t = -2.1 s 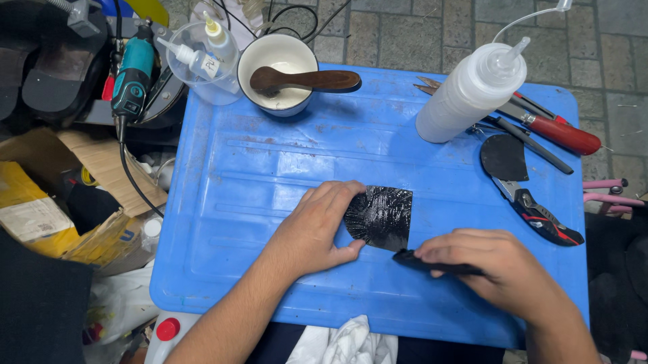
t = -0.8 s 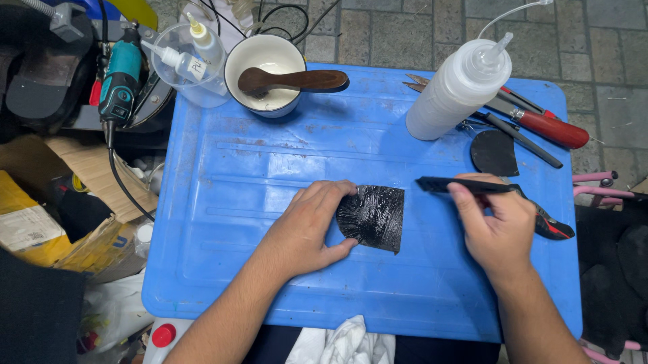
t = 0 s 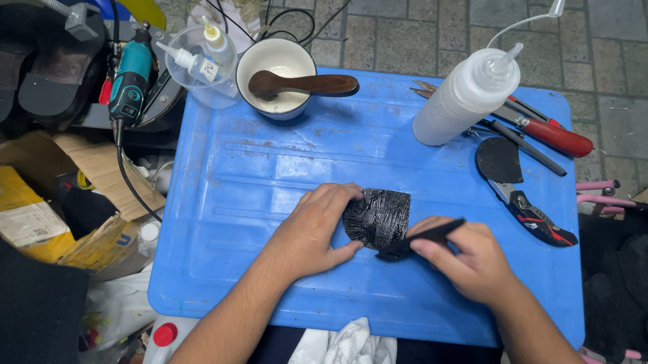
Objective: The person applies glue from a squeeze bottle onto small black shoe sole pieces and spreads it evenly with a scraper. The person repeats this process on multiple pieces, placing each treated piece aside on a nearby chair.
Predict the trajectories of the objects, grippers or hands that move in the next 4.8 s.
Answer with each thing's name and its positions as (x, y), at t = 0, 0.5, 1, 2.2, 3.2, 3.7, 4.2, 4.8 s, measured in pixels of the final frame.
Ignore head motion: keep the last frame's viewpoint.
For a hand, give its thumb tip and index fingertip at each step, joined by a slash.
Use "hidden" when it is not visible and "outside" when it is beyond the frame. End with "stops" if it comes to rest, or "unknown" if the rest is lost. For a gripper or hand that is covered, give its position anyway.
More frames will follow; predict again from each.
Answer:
black scraper brush: (421, 239) (405, 250) (430, 193) (429, 284) (389, 249) (421, 199) (411, 174) (434, 188)
left hand: (357, 247)/(359, 194) (358, 247)/(359, 195) (357, 246)/(357, 196) (356, 245)/(356, 196) (357, 247)/(356, 196) (364, 256)/(349, 181) (412, 254)/(353, 179) (402, 254)/(356, 183)
right hand: (412, 243)/(410, 233) (405, 248)/(405, 236) (436, 190)/(437, 188) (421, 282)/(420, 264) (389, 256)/(389, 242) (417, 206)/(414, 199) (409, 180)/(415, 175) (434, 187)/(439, 188)

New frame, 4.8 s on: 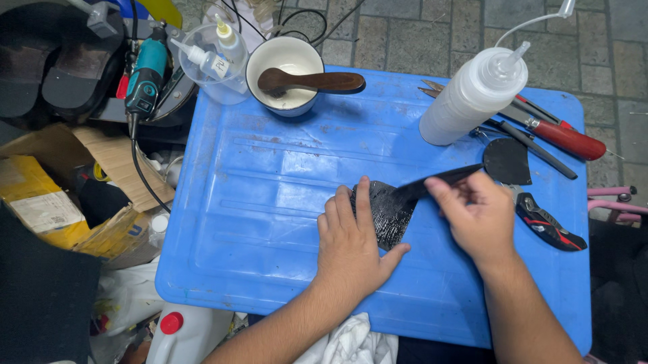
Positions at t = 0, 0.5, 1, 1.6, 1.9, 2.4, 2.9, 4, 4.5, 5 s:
black shoe sole piece: (386, 213) (384, 211) (383, 210) (379, 213) (379, 212) (379, 214) (379, 212) (377, 212) (361, 212) (365, 207)
black scraper brush: (437, 182) (436, 199) (474, 185) (411, 257) (421, 271) (407, 237) (410, 260) (427, 161) (447, 151) (425, 164)
left hand: (405, 248)/(359, 178) (404, 247)/(359, 179) (405, 246)/(359, 179) (364, 248)/(358, 167) (361, 247)/(364, 176) (362, 247)/(364, 177) (358, 246)/(361, 178) (366, 253)/(356, 176) (329, 244)/(355, 171) (387, 243)/(336, 181)
right hand: (437, 181)/(442, 183) (442, 192)/(446, 190) (462, 190)/(467, 186) (411, 260)/(415, 246) (410, 272)/(415, 261) (402, 248)/(410, 235) (408, 255)/(411, 246) (416, 166)/(419, 162) (433, 158)/(438, 158) (421, 165)/(425, 157)

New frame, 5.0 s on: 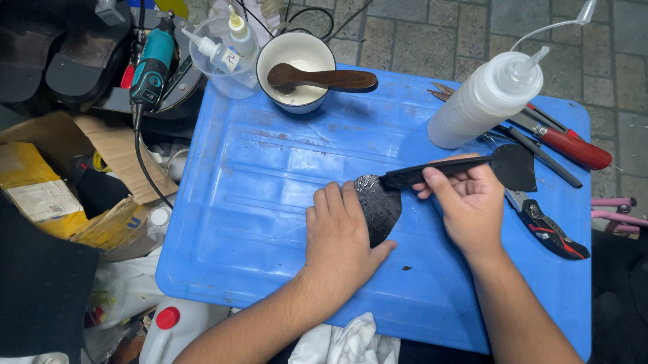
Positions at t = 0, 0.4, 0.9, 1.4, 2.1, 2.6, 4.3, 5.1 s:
black shoe sole piece: (374, 210) (367, 211) (368, 211) (362, 217) (366, 221) (447, 250) outside hidden
black scraper brush: (435, 170) (421, 166) (443, 156) (460, 231) (430, 207) (529, 280) outside (407, 236)
left hand: (395, 247)/(346, 183) (364, 253)/(347, 179) (360, 252)/(349, 180) (313, 207)/(309, 187) (361, 265)/(327, 197) (413, 300)/(390, 192) (350, 222)/(346, 199) (355, 186)/(401, 187)
right hand: (432, 171)/(436, 163) (411, 163)/(419, 158) (430, 159)/(441, 150) (449, 211)/(432, 203) (403, 221)/(401, 210) (504, 262)/(499, 253) outside (400, 268)/(397, 175)

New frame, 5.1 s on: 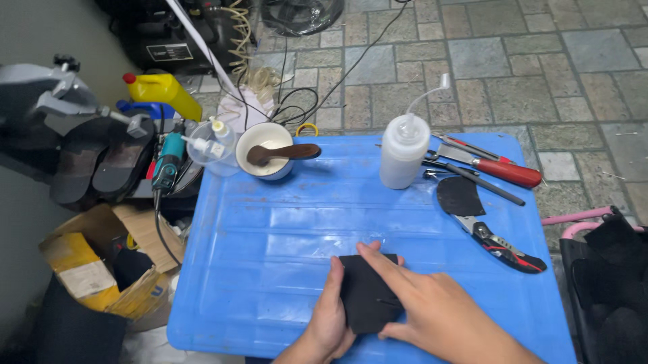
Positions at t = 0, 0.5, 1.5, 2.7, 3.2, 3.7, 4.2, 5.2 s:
black shoe sole piece: (369, 291) (303, 266) (290, 272) stops
black scraper brush: (390, 302) (417, 285) (399, 289) (420, 244) (437, 248) (425, 229) (424, 232) (414, 285)
white cloth rag: outside outside outside outside outside outside outside (359, 349)
left hand: (332, 258)/(379, 250) (294, 238)/(303, 231) (368, 281)/(367, 260) (337, 362)/(355, 343) (296, 339)/(303, 317) outside outside (355, 290)/(362, 273)
right hand: (389, 337)/(370, 242) (402, 270)/(375, 229) (388, 272)/(371, 248) (440, 209)/(422, 213) (474, 206)/(440, 222) (475, 219)/(433, 216) (458, 222)/(427, 218) (401, 288)/(395, 276)

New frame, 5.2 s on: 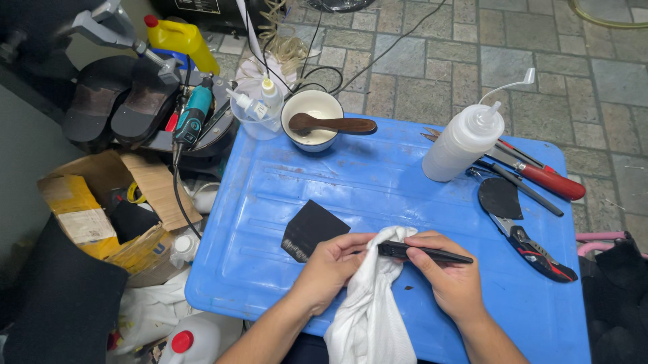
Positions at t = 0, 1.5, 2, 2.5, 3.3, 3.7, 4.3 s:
black shoe sole piece: (313, 230) (313, 230) (313, 230) (312, 230) (371, 215) (383, 221) (383, 212)
black scraper brush: (425, 254) (430, 243) (475, 232) (335, 231) (433, 208) (438, 217) (441, 223)
white cloth rag: (371, 303) (369, 306) (353, 356) (350, 351) (343, 340) stops
left hand: (370, 253)/(377, 240) (383, 253)/(372, 255) outside unknown
right hand: (413, 256)/(408, 245) (429, 241)/(418, 234) (493, 222)/(474, 223) (346, 260)/(314, 201) (400, 219)/(396, 218) (408, 224)/(403, 224) (411, 219)/(409, 217)

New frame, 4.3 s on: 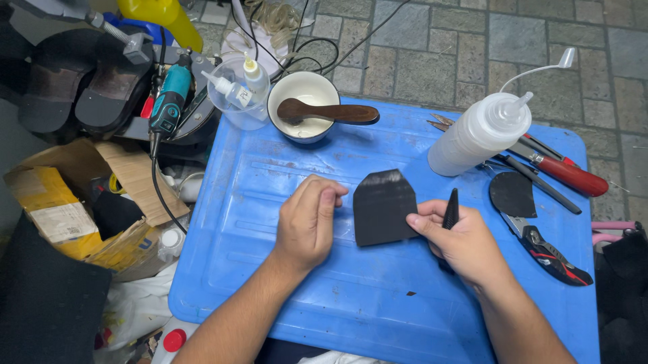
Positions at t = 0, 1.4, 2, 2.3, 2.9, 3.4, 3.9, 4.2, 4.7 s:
black shoe sole piece: (385, 209) (364, 212) (363, 217) stops
black scraper brush: (449, 224) (485, 200) (460, 200) (457, 198) (478, 209) (453, 218) (454, 216) (480, 210) (457, 225)
large white glue squeeze bottle: (477, 135) (495, 151) (429, 169) (425, 166) (445, 178) (418, 188) (423, 182) (450, 171) (458, 166)
left hand: (343, 198)/(344, 179) (353, 251)/(359, 165) (340, 254)/(355, 161) (340, 255)/(354, 163) (340, 255)/(352, 162) (340, 256)/(351, 161) (340, 256)/(351, 161) (339, 254)/(353, 162) (336, 245)/(356, 166)
right hand: (416, 219)/(413, 215) (517, 163)/(486, 149) (409, 192)/(427, 172) (404, 189)/(421, 171) (424, 199)/(441, 181) (400, 211)/(414, 193) (400, 208)/(425, 180) (437, 187)/(450, 176) (500, 161)/(466, 160)

